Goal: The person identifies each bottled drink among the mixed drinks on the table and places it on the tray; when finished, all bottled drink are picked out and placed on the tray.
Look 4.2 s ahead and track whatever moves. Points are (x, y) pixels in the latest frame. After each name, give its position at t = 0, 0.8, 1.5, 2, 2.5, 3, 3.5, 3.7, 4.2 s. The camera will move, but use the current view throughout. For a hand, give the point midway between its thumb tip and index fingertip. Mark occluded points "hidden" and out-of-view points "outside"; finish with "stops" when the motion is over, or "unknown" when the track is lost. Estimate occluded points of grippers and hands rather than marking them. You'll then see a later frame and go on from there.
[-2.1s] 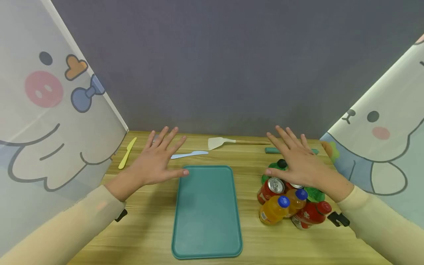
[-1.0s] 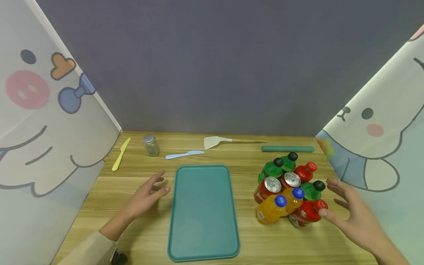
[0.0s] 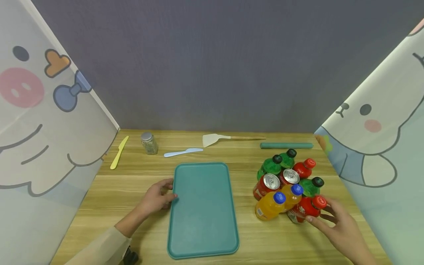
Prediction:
red cola bottle: (305, 209) (306, 209) (331, 204) (311, 187) (235, 182) (198, 172) (183, 165) stops
right hand: (315, 211) (315, 212) (344, 203) (325, 189) (239, 183) (195, 169) (178, 162) stops

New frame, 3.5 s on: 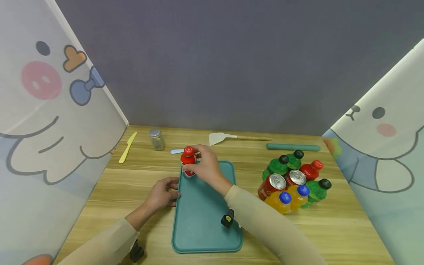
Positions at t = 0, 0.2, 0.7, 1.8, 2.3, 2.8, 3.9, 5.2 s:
orange soda bottle with blue cap: (278, 202) (278, 202) (278, 202) (278, 202) (278, 202) (278, 202) (271, 204) (245, 180)
right hand: (184, 158) (182, 157) (182, 158) (240, 178) (296, 196) (292, 208) (277, 212) (245, 180)

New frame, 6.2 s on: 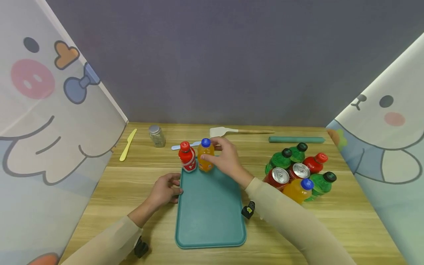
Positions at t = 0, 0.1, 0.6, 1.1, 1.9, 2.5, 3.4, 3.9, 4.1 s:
right hand: (203, 150) (202, 150) (201, 150) (204, 154) (259, 154) (329, 169) (333, 183) (326, 187) (325, 187)

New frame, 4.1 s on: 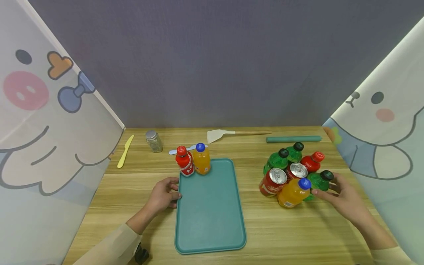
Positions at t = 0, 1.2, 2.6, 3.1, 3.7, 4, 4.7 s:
green soda bottle with black cap: (318, 183) (328, 205) (239, 161) (224, 158) (219, 159) stops
right hand: (323, 185) (340, 205) (243, 158) (223, 155) (218, 156) (219, 156) (231, 153)

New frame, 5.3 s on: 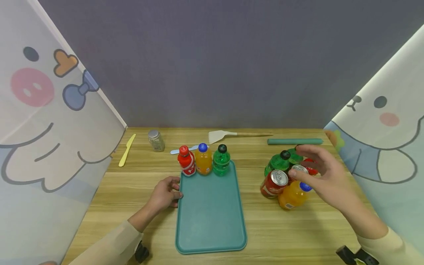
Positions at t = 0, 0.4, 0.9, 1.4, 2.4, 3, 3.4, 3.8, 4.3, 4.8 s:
orange soda bottle with blue cap: (293, 196) (293, 196) (293, 196) (295, 197) (295, 196) (301, 184) (275, 174) (234, 165) (210, 172) (205, 177)
right hand: (298, 163) (326, 181) (311, 196) (306, 197) (306, 196) (313, 183) (284, 173) (239, 162) (209, 170) (203, 175)

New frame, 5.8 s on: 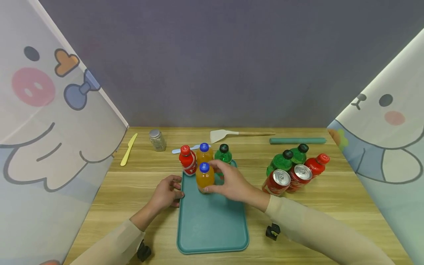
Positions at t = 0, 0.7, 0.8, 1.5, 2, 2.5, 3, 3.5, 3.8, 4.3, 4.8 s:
red cola bottle: (316, 165) (316, 165) (316, 165) (316, 165) (316, 165) (318, 166) (317, 166) (320, 166) (325, 164) (345, 154) (316, 156)
right hand: (204, 179) (231, 170) (242, 165) (328, 155) (334, 161) (321, 168) (322, 167) (324, 168) (333, 163) (356, 148) (322, 147)

